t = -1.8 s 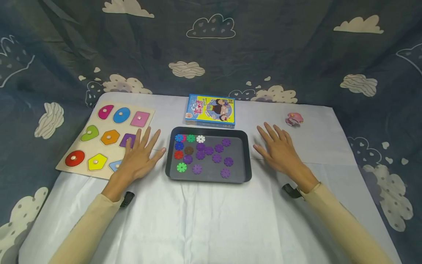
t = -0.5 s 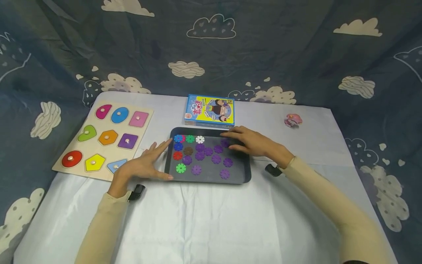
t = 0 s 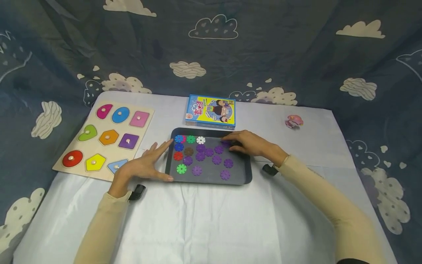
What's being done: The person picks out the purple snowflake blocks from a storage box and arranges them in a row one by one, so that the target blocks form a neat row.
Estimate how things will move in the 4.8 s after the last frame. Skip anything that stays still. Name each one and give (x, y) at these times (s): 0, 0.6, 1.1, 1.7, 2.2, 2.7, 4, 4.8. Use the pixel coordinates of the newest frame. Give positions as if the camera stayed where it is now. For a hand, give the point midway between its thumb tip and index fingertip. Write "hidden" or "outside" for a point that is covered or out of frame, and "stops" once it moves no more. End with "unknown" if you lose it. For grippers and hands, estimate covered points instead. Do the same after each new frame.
purple snowflake block: (226, 144) (226, 144) (228, 145) (235, 144) (248, 141) (260, 147) stops
right hand: (231, 145) (231, 144) (233, 146) (242, 146) (254, 143) (267, 147) stops

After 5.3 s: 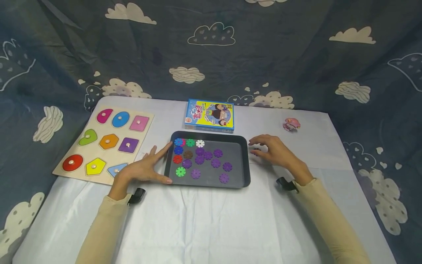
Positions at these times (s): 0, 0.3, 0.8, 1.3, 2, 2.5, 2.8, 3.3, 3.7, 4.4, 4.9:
purple snowflake block: (228, 166) (228, 166) (228, 166) (228, 166) (228, 166) (227, 165) (228, 165) (228, 164) (229, 163) (229, 158) (243, 147)
right hand: (256, 149) (249, 151) (242, 156) (235, 162) (232, 165) (232, 165) (233, 165) (233, 166) (233, 164) (234, 158) (249, 148)

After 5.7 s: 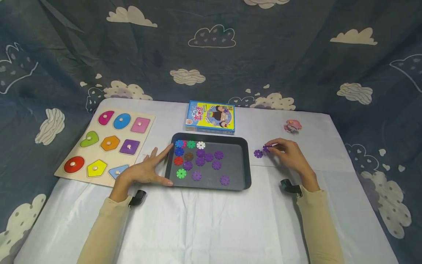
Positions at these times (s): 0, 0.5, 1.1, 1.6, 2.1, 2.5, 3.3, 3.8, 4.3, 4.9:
right hand: (273, 147) (274, 151) (273, 152) (273, 152) (273, 152) (273, 151) (259, 154) (243, 163) (232, 174) (230, 178)

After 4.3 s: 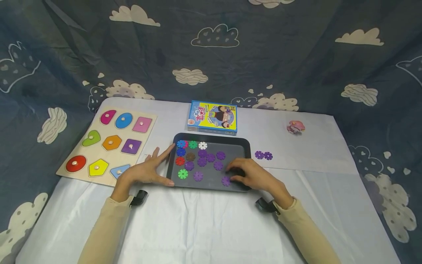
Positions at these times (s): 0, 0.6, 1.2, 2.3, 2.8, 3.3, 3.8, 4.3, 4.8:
purple snowflake block: (226, 180) (226, 180) (226, 180) (229, 174) (229, 173) (238, 163) (257, 154) (270, 152) (278, 153)
right hand: (234, 175) (232, 179) (230, 181) (234, 173) (234, 172) (244, 162) (263, 151) (277, 149) (285, 152)

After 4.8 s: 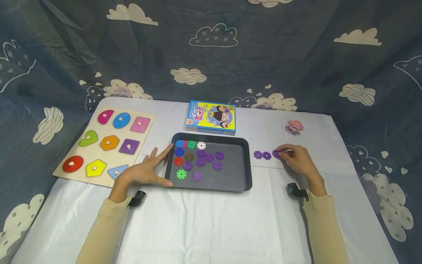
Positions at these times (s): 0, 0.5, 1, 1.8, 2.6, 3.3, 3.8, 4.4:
right hand: (283, 152) (283, 153) (284, 154) (284, 154) (282, 155) (271, 149) (250, 148) (230, 153)

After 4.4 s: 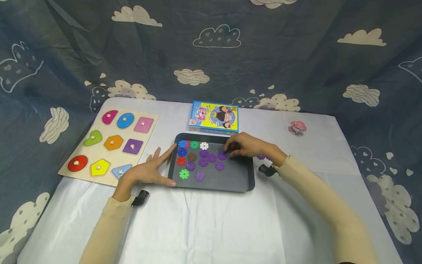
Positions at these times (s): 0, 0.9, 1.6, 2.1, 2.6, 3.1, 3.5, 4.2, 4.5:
purple snowflake block: (222, 155) (225, 157) (228, 157) (237, 152) (251, 147) (268, 145) (278, 147) (289, 153) (290, 154)
right hand: (233, 153) (232, 159) (233, 158) (242, 152) (258, 147) (274, 145) (285, 147) (294, 152) (295, 152)

